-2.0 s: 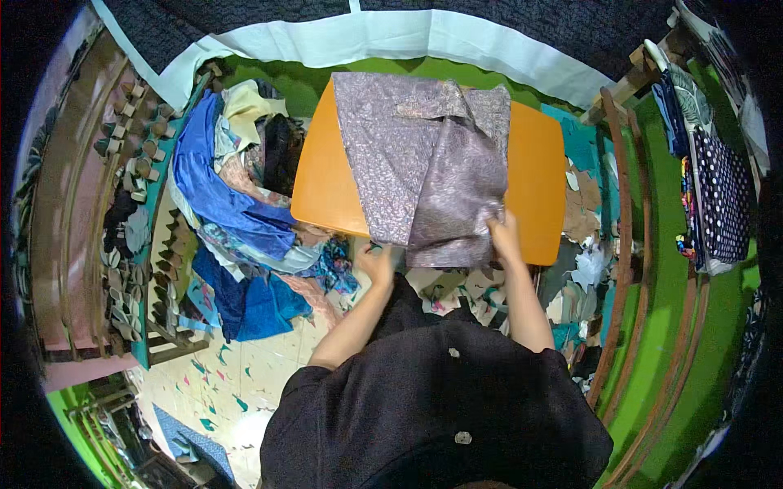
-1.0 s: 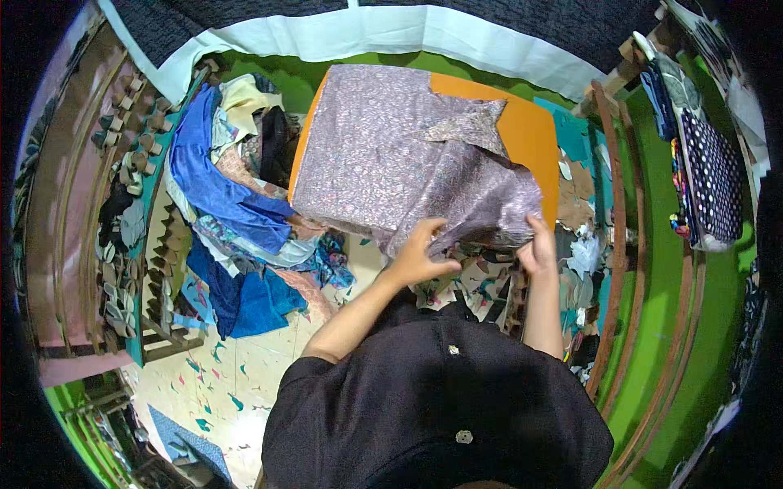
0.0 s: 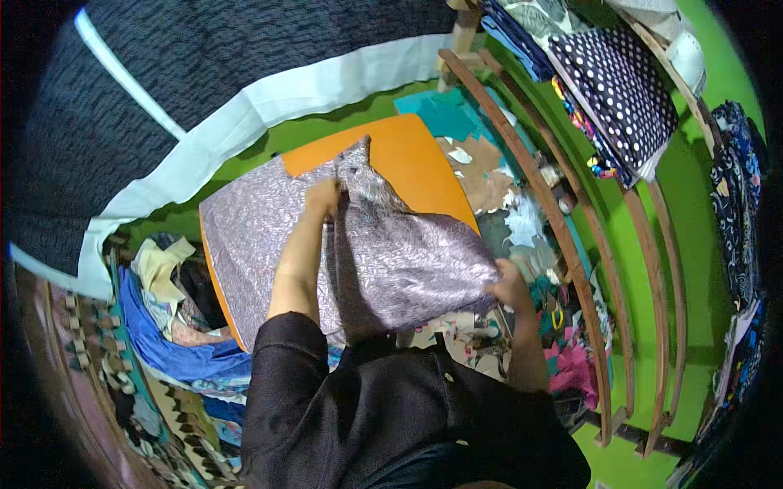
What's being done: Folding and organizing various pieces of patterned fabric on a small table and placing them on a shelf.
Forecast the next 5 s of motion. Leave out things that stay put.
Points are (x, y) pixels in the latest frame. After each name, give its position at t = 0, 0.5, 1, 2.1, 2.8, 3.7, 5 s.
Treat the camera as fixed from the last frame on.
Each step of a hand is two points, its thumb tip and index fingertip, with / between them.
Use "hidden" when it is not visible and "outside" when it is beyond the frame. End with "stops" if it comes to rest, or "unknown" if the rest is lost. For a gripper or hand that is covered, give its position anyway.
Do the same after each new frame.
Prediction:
shiny silver-lilac patterned fabric: (349, 248) (382, 221) (331, 241) (300, 245) (297, 246) (285, 257) (308, 264)
left hand: (340, 189)/(337, 187) (363, 67)/(364, 62) (260, 200)/(271, 197) (358, 325)/(341, 323) (354, 337)/(349, 328) (308, 350)/(291, 351) (294, 359)/(294, 350)
right hand: (486, 289)/(493, 264) (547, 244)/(551, 240) (402, 332)/(400, 323) (299, 279)/(289, 276) (264, 219)/(258, 213) (274, 223)/(265, 199) (410, 290)/(417, 289)

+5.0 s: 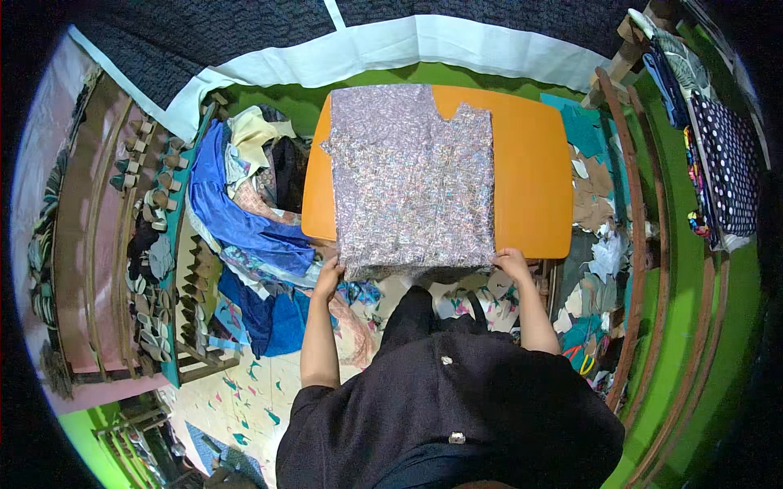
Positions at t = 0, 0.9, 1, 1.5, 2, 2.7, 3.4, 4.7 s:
shiny silver-lilac patterned fabric: (412, 186) (423, 174) (420, 171) (416, 171) (419, 176) (432, 178) (418, 241) (403, 138)
left hand: (345, 265)/(350, 257) (336, 128)/(341, 130) (353, 120)/(346, 114) (356, 209)/(347, 205) (368, 226)/(366, 224) (382, 243)/(367, 238) (313, 318)/(308, 293) (313, 79)/(316, 76)
right hand: (489, 259)/(494, 263) (518, 150)/(532, 126) (504, 141)/(526, 118) (477, 235)/(497, 215) (493, 232)/(511, 217) (505, 252)/(521, 233) (547, 310)/(528, 279) (481, 58)/(485, 51)

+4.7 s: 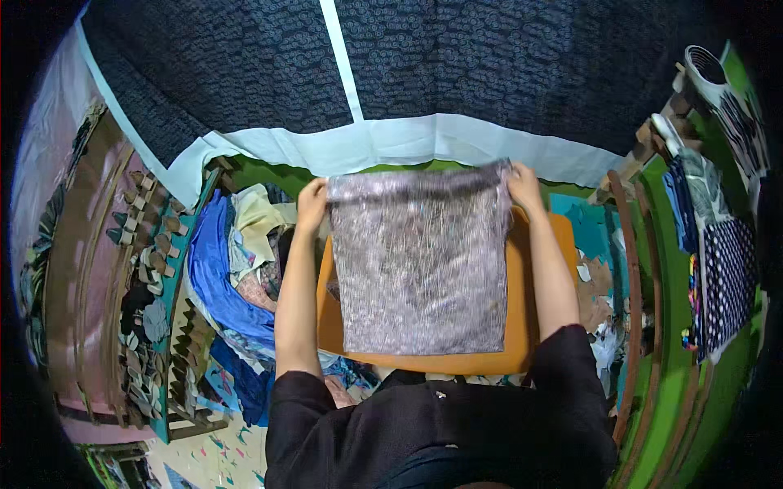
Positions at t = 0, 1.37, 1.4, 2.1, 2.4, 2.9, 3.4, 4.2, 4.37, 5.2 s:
shiny silver-lilac patterned fabric: (421, 263) (433, 296) (435, 300) (474, 225) (463, 238) (456, 274) (456, 291) stops
left hand: (330, 188)/(332, 182) (364, 316)/(369, 316) (362, 320)/(367, 320) (352, 193)/(364, 195) (375, 265)/(380, 264) (402, 285)/(390, 282) (391, 302)/(395, 301) (400, 272)/(401, 272) (384, 277)/(382, 275) (475, 317)/(477, 291)
right hand: (504, 175)/(508, 165) (507, 324)/(503, 315) (508, 329)/(504, 319) (571, 247)/(569, 235) (528, 306)/(525, 297) (510, 318)/(512, 319) (516, 339)/(516, 337) (528, 305)/(524, 294) (525, 305)/(525, 297) (514, 328)/(522, 321)

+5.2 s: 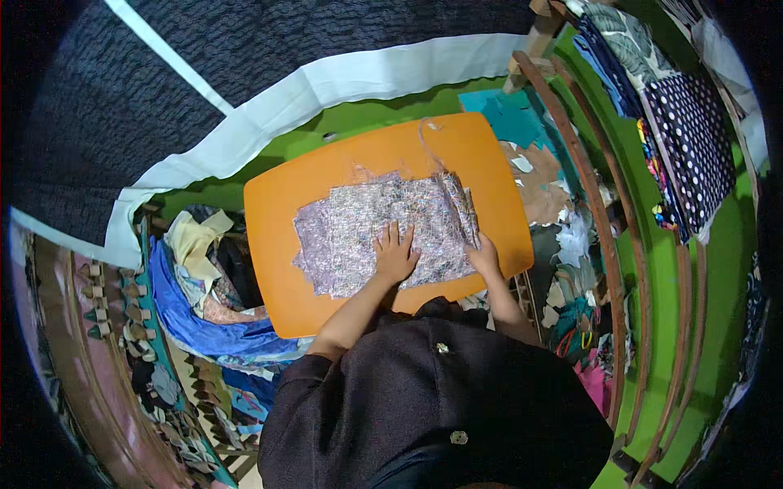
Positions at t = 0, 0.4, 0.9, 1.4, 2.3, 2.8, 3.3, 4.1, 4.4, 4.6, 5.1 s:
shiny silver-lilac patterned fabric: (389, 232) (427, 230) (382, 233) (387, 228) (627, 208) (720, 253) (686, 48) (651, 47) (631, 50) (642, 53) (680, 46)
left hand: (419, 253)/(409, 225) (392, 208)/(409, 209) (368, 240)/(363, 237) (372, 241)/(348, 233) (536, 198)/(533, 173) (680, 237)/(687, 216) outside (640, 49)/(630, 34) (654, 68)/(649, 53) (651, 57)/(646, 36) (579, 28)/(578, 12)
right hand: (467, 247)/(473, 236) (485, 223)/(494, 196) (421, 256)/(424, 231) (420, 237)/(433, 225) (603, 232)/(618, 208) (702, 279)/(712, 268) (677, 81)/(686, 70) (667, 81)/(676, 90) (678, 93)/(687, 102) (667, 111)/(673, 86) (679, 151)/(685, 103)

